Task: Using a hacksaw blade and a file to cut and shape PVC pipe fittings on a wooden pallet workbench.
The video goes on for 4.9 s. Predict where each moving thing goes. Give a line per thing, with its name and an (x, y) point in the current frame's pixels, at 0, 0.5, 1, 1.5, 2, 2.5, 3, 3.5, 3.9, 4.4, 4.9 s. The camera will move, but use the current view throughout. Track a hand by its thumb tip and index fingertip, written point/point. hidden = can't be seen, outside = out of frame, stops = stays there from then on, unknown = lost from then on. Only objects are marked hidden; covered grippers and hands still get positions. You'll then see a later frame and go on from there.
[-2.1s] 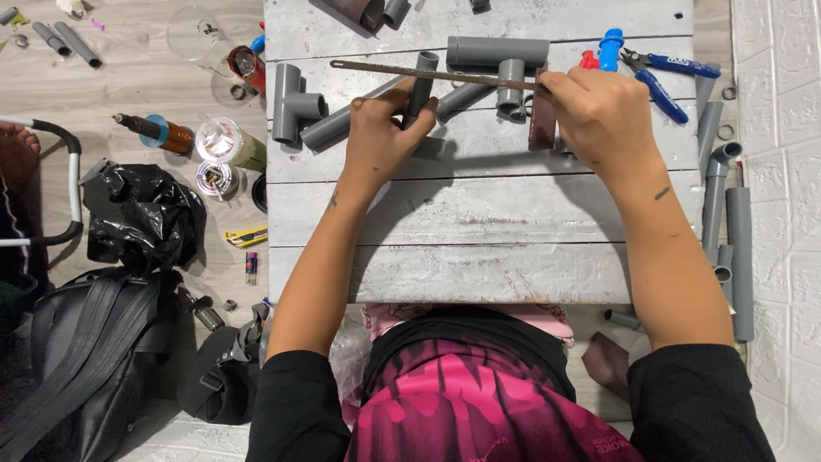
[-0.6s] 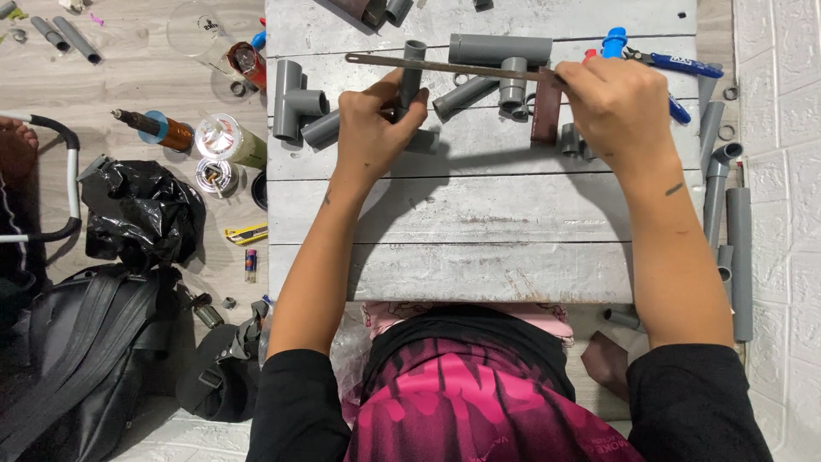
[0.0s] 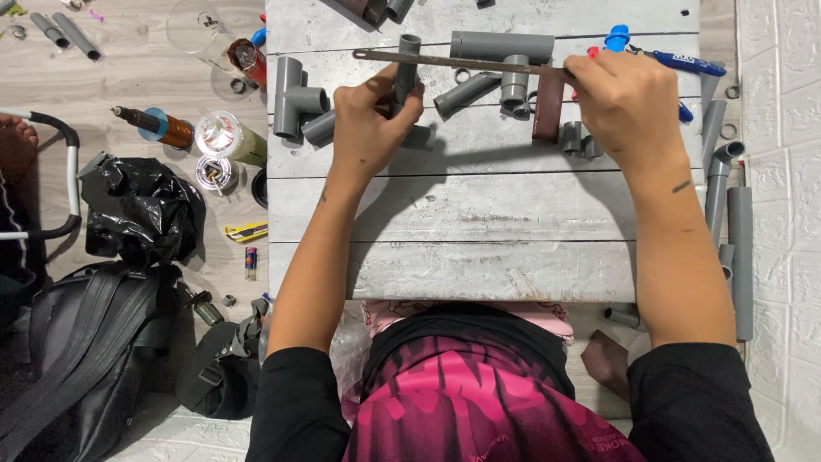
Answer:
hacksaw blade: (475, 64) (462, 66) (455, 69) (457, 70) (440, 74) (410, 89) (449, 68) (453, 69) (455, 68) (459, 66) (453, 71)
gray PVC pipe with tee fitting: (404, 86) (411, 89) (414, 92) (414, 95) (427, 100) (445, 107) (414, 89) (414, 91) (410, 91) (409, 90) (424, 95)
left hand: (420, 93)/(422, 77) (426, 97)/(427, 73) (426, 97)/(425, 70) (427, 102)/(428, 86) (441, 108)/(445, 95) (461, 117)/(458, 98) (429, 97)/(428, 77) (430, 98)/(429, 84) (423, 96)/(424, 72) (420, 97)/(422, 71) (435, 106)/(440, 102)
right hand: (576, 64)/(575, 68) (563, 67)/(564, 70) (556, 68)/(558, 70) (555, 70)/(555, 71) (543, 87)/(538, 77) (524, 94)/(522, 90) (553, 86)/(551, 78) (548, 85)/(550, 73) (554, 81)/(552, 72) (558, 73)/(559, 67) (555, 81)/(551, 72)

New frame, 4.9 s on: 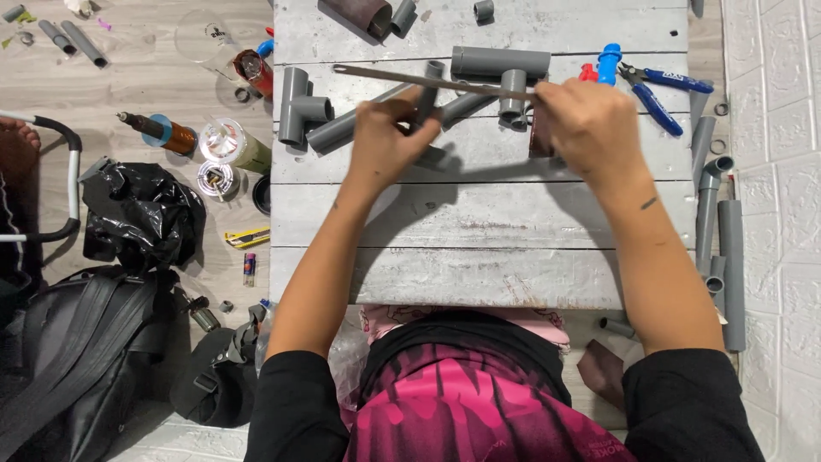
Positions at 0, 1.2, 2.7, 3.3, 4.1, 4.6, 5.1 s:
hacksaw blade: (452, 85) (460, 82) (438, 84) (454, 78) (469, 77) (446, 87) (451, 67)
gray PVC pipe with tee fitting: (425, 107) (414, 102) (434, 108) (405, 98) (399, 100) (425, 110) (427, 114)
left hand: (435, 117)/(440, 113) (431, 114)/(435, 102) (438, 117)/(441, 102) (425, 112)/(426, 108) (420, 115)/(421, 109) (437, 123)/(431, 125) (445, 128)/(432, 139)
right hand: (548, 96)/(544, 87) (546, 92)/(544, 85) (542, 92)/(536, 85) (557, 89)/(547, 79) (560, 86)/(547, 83) (537, 98)/(538, 91) (539, 111)/(531, 104)

